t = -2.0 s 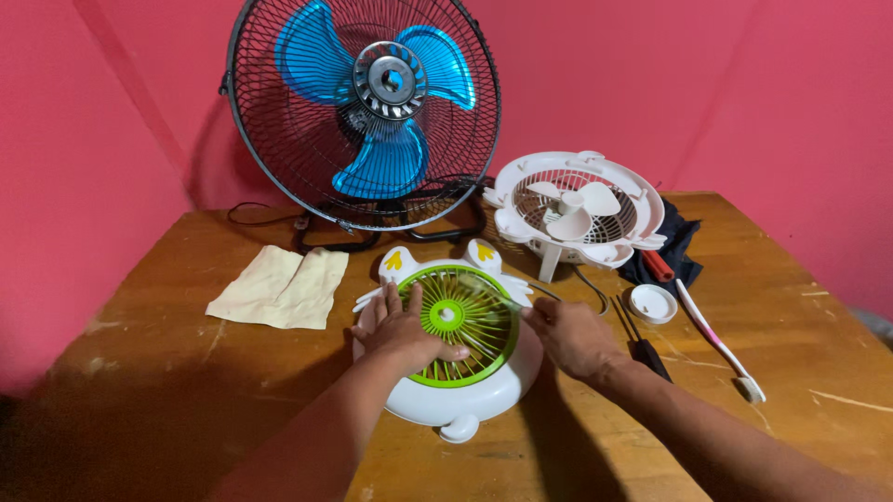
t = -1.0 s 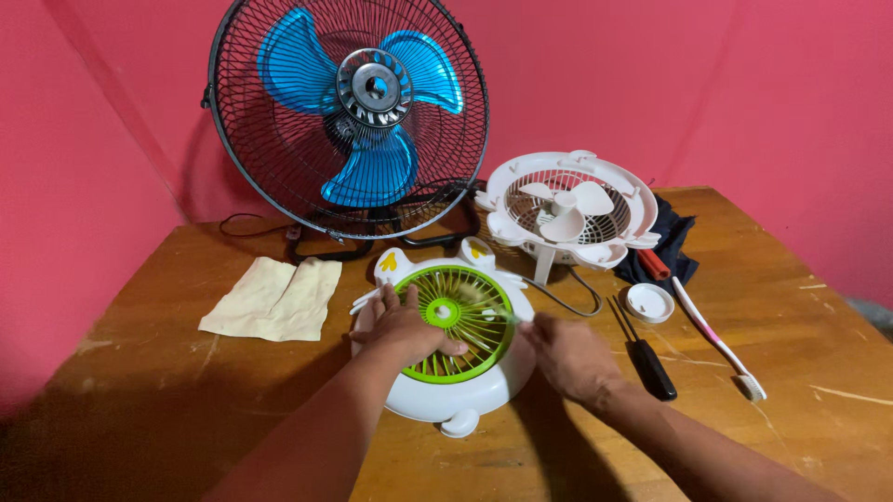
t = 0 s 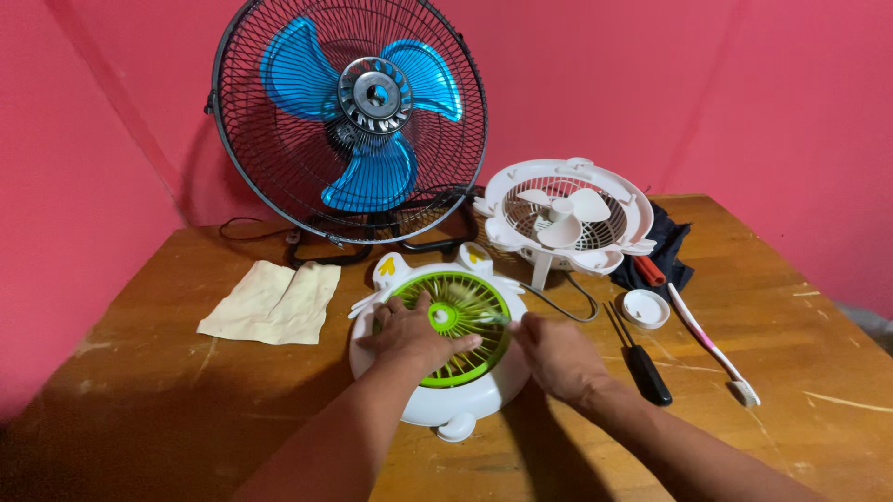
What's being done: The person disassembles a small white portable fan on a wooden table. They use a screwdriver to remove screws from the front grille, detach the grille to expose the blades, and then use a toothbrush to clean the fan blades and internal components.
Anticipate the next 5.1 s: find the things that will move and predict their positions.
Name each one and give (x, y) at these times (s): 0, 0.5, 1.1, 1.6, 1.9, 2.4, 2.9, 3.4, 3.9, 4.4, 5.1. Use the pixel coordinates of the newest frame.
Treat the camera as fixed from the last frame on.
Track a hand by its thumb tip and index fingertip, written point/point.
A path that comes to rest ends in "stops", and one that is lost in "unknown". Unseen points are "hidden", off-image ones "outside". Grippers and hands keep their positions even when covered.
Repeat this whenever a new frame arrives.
green toothbrush: (508, 323) (529, 320) (527, 327) (508, 331) (526, 326) (532, 327) (511, 334) (528, 322) (510, 341) (527, 323) (528, 322)
left hand: (479, 345)/(422, 291) (471, 365)/(418, 292) (484, 360)/(415, 293) (489, 356)/(417, 290) (489, 352)/(434, 283) (482, 348)/(435, 288) (485, 346)/(432, 293) (475, 366)/(427, 294) (479, 364)/(421, 301) (478, 357)/(420, 296) (472, 372)/(419, 305)
right hand: (518, 322)/(531, 342) (531, 319)/(541, 331) (524, 331)/(538, 349) (525, 334)/(537, 351) (538, 333)/(547, 345) (531, 334)/(541, 349) (528, 338)/(542, 354) (535, 330)/(546, 348) (526, 349)/(539, 360) (539, 330)/(550, 343) (532, 334)/(544, 348)

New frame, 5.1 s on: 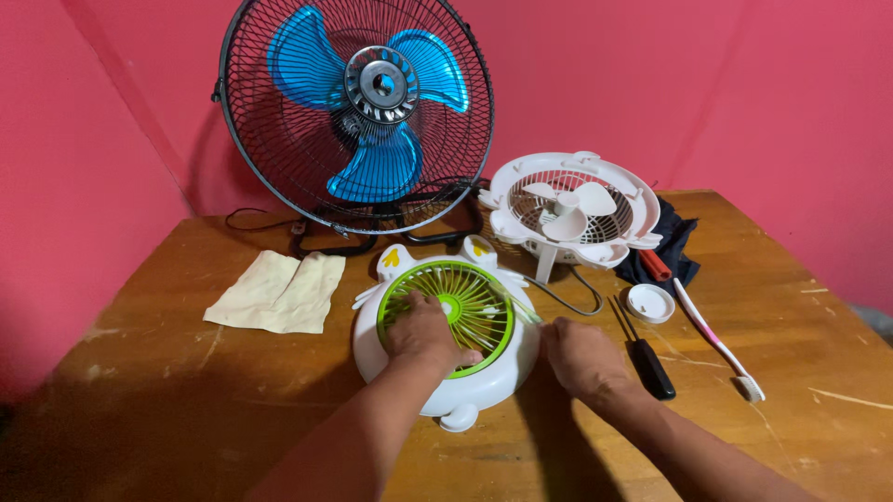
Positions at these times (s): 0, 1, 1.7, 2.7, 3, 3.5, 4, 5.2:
green toothbrush: (533, 315) (519, 296) (516, 317) (524, 332) (537, 319) (515, 338) (539, 316) (528, 316)
left hand: (476, 363)/(424, 297) (479, 368)/(432, 293) (492, 359)/(439, 305) (483, 356)/(438, 297) (477, 354)/(446, 305) (489, 353)/(443, 290) (488, 344)/(447, 293) (484, 358)/(436, 294)
right hand: (537, 326)/(548, 341) (520, 311)/(533, 325) (531, 321)/(542, 337) (536, 340)/(544, 351) (544, 325)/(551, 337) (533, 345)/(543, 355) (544, 323)/(554, 333) (536, 325)/(549, 338)

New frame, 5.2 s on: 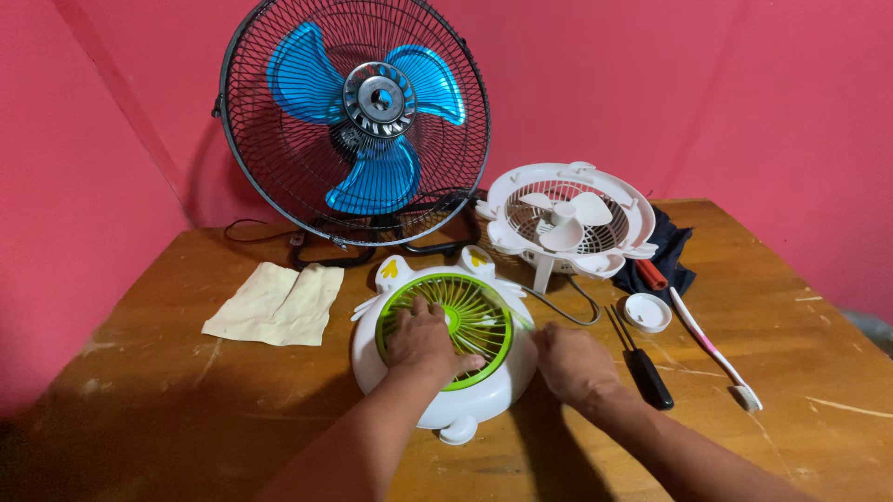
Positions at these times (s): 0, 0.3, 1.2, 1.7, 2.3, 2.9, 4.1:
white and green fan front grille: (444, 336) (443, 338) (445, 335) (441, 333) (441, 328) (454, 344) (541, 350)
green toothbrush: (525, 323) (526, 324) (518, 320) (523, 316) (527, 323) (561, 342) (609, 367)
left hand: (481, 366)/(433, 302) (482, 363)/(432, 307) (483, 370)/(430, 305) (479, 365)/(425, 300) (460, 361)/(425, 296) (433, 342)/(393, 307) (573, 370)/(555, 306)
right hand: (532, 333)/(545, 345) (535, 327)/(545, 340) (530, 329)/(541, 341) (533, 329)/(542, 338) (536, 332)/(547, 350) (545, 360)/(555, 370) (619, 371)/(626, 394)

